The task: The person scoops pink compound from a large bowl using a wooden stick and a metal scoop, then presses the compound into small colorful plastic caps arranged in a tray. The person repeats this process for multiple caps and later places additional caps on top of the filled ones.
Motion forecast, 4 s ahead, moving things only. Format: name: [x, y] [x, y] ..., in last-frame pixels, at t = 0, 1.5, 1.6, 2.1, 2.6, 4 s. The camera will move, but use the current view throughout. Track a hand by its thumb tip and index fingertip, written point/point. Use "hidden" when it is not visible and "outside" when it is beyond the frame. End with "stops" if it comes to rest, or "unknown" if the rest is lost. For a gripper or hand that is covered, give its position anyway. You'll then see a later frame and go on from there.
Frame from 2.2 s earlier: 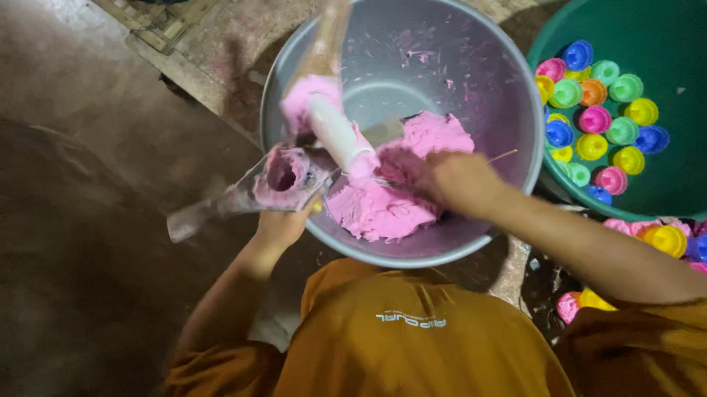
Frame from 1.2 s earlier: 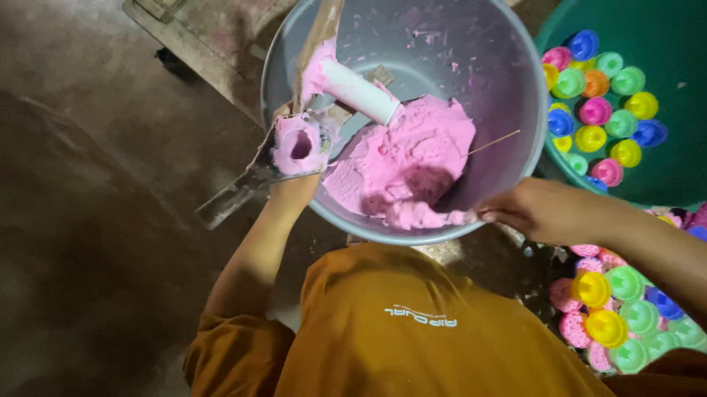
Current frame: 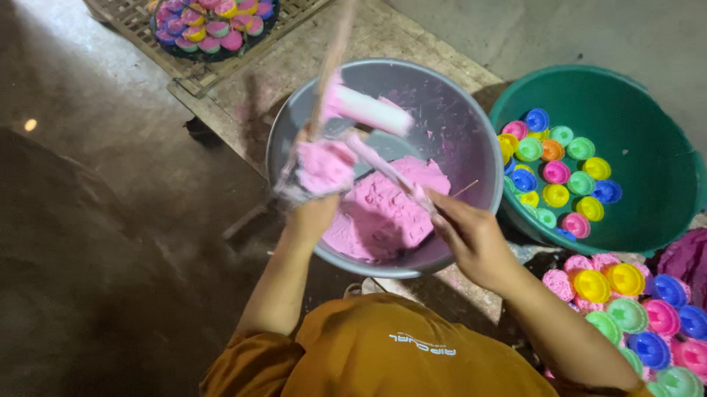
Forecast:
wooden lever press with white plunger: [320, 168] [351, 188] [363, 192] [311, 159] [332, 156] [601, 357]
wooden scooping stick: [395, 176] [420, 198] [416, 193] [387, 181] [361, 151] [389, 222]
left hand: [335, 163]/[330, 145] [364, 200]/[366, 177] [371, 203]/[374, 175] [342, 166]/[333, 137] [345, 153]/[325, 123] [578, 363]/[573, 320]
right hand: [437, 223]/[424, 202] [471, 231]/[451, 202] [448, 220]/[437, 199] [424, 206]/[422, 198] [396, 197]/[385, 163] outside

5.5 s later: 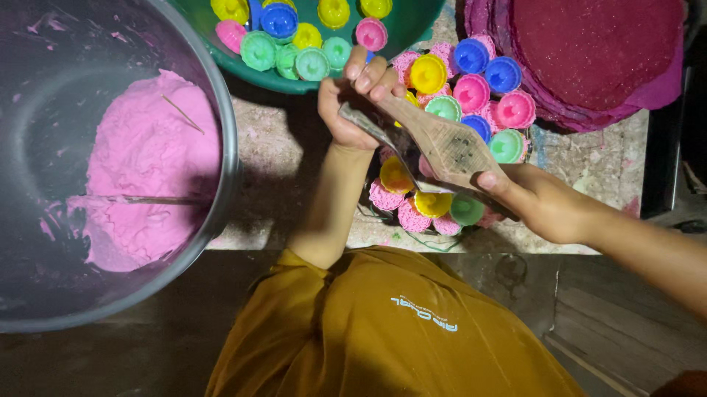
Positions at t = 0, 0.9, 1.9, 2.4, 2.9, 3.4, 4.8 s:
wooden lever press with white plunger: [451, 152] [448, 152] [472, 137] [478, 184] [466, 190] [459, 192] [527, 166]
left hand: [340, 78]/[349, 80] [348, 70]/[362, 72] [393, 132]/[400, 109] [392, 89]/[419, 86] [390, 104]/[397, 126] [383, 108]/[387, 128] [405, 211]/[421, 164]
right hand: [486, 174]/[477, 197] [481, 176]/[482, 212] [501, 171]/[490, 192] [520, 199]/[492, 237] [502, 212]/[504, 247] [493, 210]/[497, 242] [536, 206]/[527, 218]

